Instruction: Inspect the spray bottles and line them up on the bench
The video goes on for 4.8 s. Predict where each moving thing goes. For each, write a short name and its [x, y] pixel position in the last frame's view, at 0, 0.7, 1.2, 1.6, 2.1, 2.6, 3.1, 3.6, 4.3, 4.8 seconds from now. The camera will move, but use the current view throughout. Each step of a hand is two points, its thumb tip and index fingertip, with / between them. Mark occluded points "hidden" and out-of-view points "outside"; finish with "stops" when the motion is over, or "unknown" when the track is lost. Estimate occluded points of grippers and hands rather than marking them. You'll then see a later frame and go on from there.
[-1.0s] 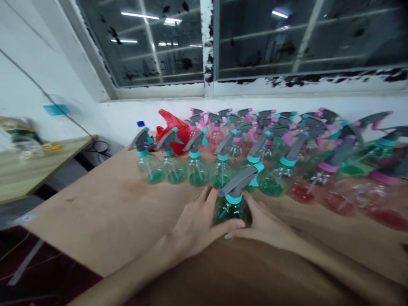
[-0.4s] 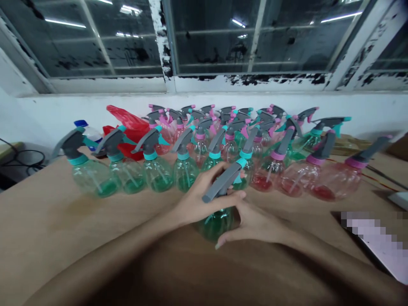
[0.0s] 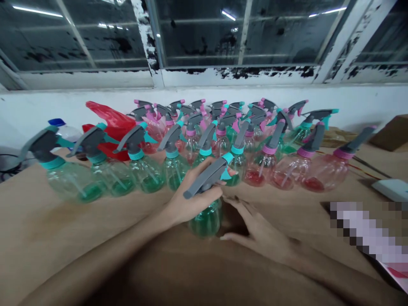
left hand: [221, 189]/[233, 173] [215, 188]/[227, 180] [215, 185]/[225, 180] [217, 184]/[225, 180] [217, 184]/[229, 170] [218, 185]/[229, 170] [219, 186]/[228, 171] [216, 185]/[220, 183] [213, 187]/[221, 183] [214, 187]/[228, 170]
right hand: [226, 236]/[223, 199] [232, 235]/[223, 209] stops

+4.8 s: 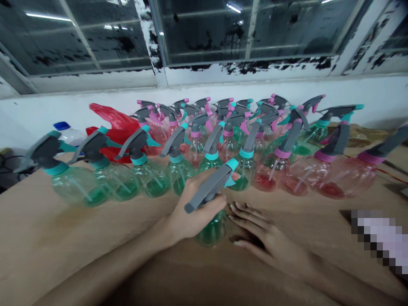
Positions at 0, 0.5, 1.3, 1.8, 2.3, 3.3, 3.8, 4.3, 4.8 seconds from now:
left hand: [221, 196]/[237, 177] [224, 196]/[237, 177] [219, 195]/[234, 188] [222, 194]/[230, 193] [224, 195]/[236, 180] [221, 197]/[226, 196] [220, 197]/[233, 194] [220, 196]/[234, 188] [224, 195]/[238, 180]

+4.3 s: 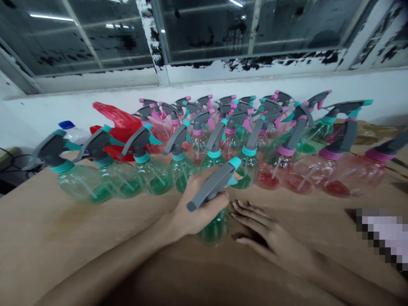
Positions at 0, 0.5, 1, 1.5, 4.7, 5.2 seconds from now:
green spray bottle with grey trigger head: [212, 207] [212, 207] [212, 207] [212, 207] [50, 194] [48, 183]
green spray bottle with grey trigger head: [76, 175] [76, 175] [76, 175] [76, 175] [23, 207] outside
left hand: [223, 194]/[236, 186] [226, 193]/[241, 178] [223, 194]/[238, 181] [223, 193]/[230, 189] [39, 180]/[39, 173] [28, 184]/[34, 179]
right hand: [244, 241]/[232, 214] [244, 241]/[232, 214] [244, 240]/[232, 213] [244, 241]/[232, 214] [18, 187]/[34, 178] outside/[18, 205]

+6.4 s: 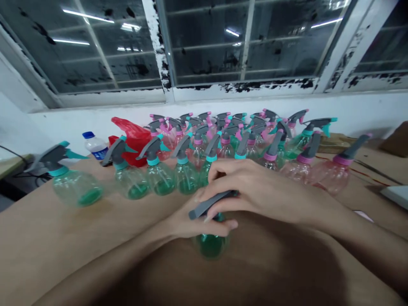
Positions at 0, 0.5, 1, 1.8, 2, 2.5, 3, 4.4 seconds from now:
green spray bottle with grey trigger head: [211, 228] [209, 212] [207, 210] [204, 207] stops
left hand: [234, 221]/[233, 207] [221, 203]/[238, 186] [217, 202]/[236, 185] [213, 200]/[225, 194] [214, 200]/[226, 190] [216, 197]/[227, 181] [214, 198]/[226, 180] [215, 194]/[224, 180]
right hand: [210, 212]/[199, 212] [257, 187]/[249, 175] [237, 233]/[228, 211] stops

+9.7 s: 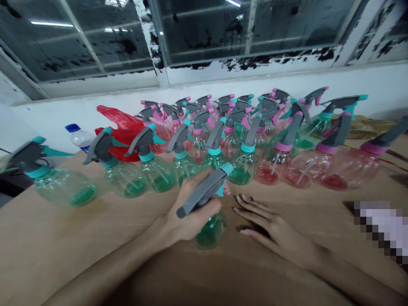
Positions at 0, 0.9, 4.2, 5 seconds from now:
green spray bottle with grey trigger head: [208, 212] [210, 209] [84, 187] [72, 188]
green spray bottle with grey trigger head: [122, 171] [122, 171] [91, 196] [153, 271]
left hand: [217, 200]/[226, 195] [222, 196]/[221, 189] [71, 184]/[61, 173] [176, 262]/[169, 213]

